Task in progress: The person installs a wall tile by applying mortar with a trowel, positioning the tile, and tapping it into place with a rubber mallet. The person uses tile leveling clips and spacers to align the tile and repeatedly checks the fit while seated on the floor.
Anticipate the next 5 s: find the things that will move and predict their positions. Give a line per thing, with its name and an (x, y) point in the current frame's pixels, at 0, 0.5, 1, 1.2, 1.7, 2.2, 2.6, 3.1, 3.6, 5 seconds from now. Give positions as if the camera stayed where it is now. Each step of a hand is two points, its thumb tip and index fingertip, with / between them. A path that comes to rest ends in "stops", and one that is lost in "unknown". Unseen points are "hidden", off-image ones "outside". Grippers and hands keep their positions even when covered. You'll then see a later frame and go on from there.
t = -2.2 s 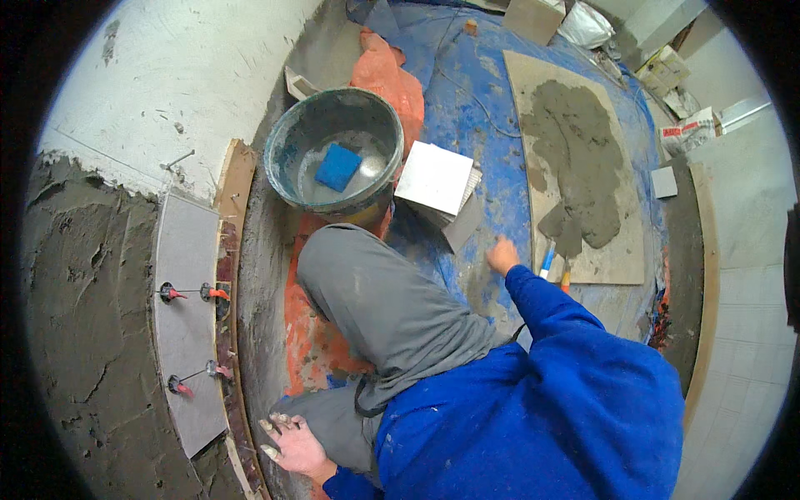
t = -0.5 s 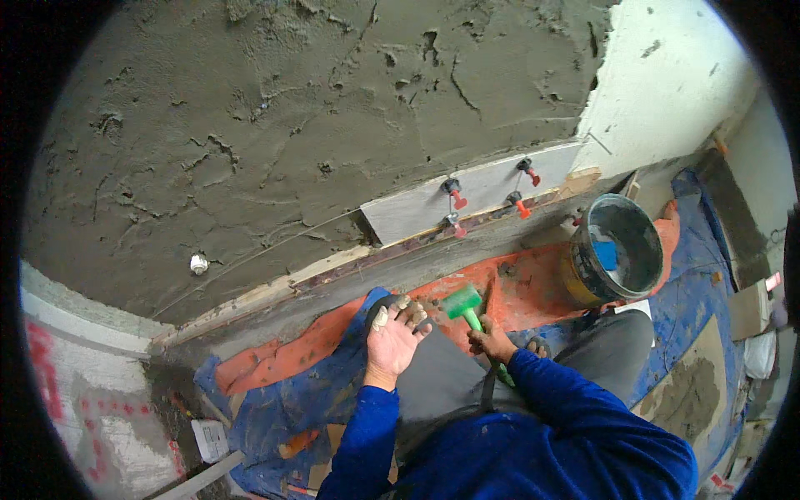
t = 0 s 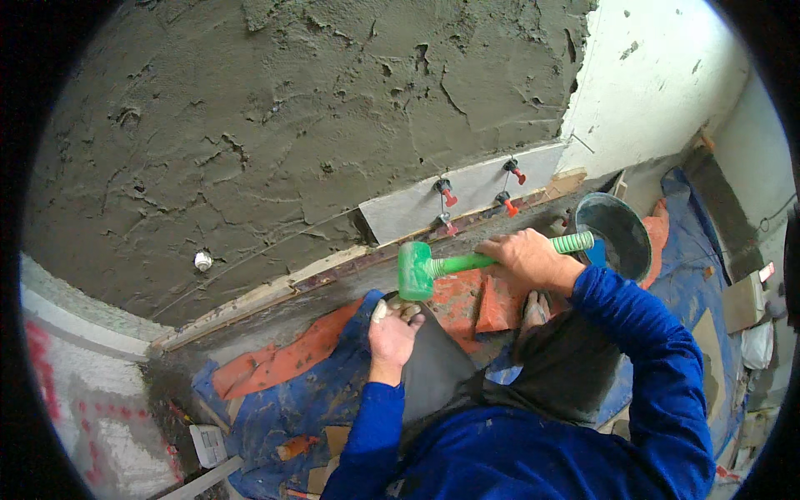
green rubber mallet: (460, 264) (440, 244) (440, 239) (440, 253) (443, 247) (447, 235) (448, 227) (448, 235) (445, 236) (455, 245)
left hand: (376, 300)/(394, 298) (369, 233)/(356, 250) (365, 233)/(353, 245) stops
right hand: (488, 273)/(486, 253) (465, 259)/(457, 247) (461, 259)/(454, 237) (465, 266)/(456, 246) (465, 267)/(456, 244) (471, 257)/(464, 234) (468, 250)/(469, 231) (468, 255)/(471, 238) (454, 250)/(463, 238) (467, 256)/(463, 237)

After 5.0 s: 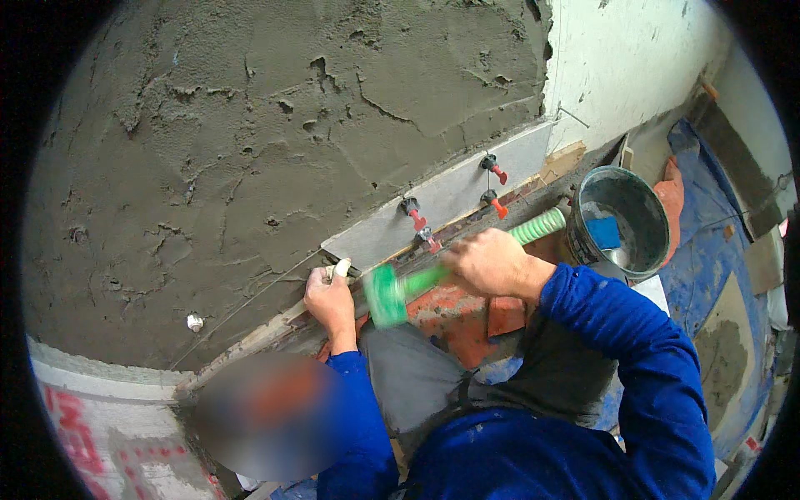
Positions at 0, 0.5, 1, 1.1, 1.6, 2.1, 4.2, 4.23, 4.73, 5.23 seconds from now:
green rubber mallet: (428, 279) (427, 264) (431, 287) (432, 288) (430, 284) (430, 279) (475, 300) (477, 300) (497, 302) (499, 302)
left hand: (343, 263)/(333, 275) (344, 260)/(334, 274) (334, 271)/(330, 279) (337, 285)/(339, 291) (367, 307)/(375, 309) (335, 305)/(341, 300) (387, 327)/(388, 321) stops
right hand: (454, 274)/(447, 253) (452, 279)/(453, 259) (456, 278)/(453, 266) (457, 282)/(456, 270) (460, 286)/(458, 265) (458, 281)/(461, 258) (502, 294)/(494, 276) (501, 293)/(494, 276) (513, 293)/(512, 286) (514, 297)/(506, 286)

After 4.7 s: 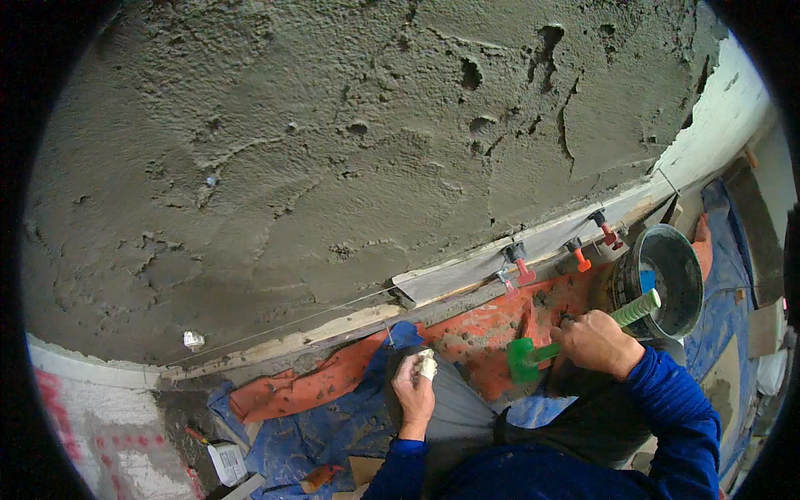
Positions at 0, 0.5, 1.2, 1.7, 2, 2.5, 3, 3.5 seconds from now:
left hand: (428, 362)/(427, 356) (426, 359)/(424, 354) (350, 302)/(353, 288) (321, 306)/(328, 283) (362, 306)/(360, 292) (384, 305)/(370, 287) (394, 294)/(385, 280) (390, 289)/(382, 275)
right hand: (569, 346)/(567, 338) (567, 348)/(561, 336) (566, 343)/(557, 337) (549, 343)/(545, 335) (555, 340)/(553, 335) (564, 340)/(559, 335) stops

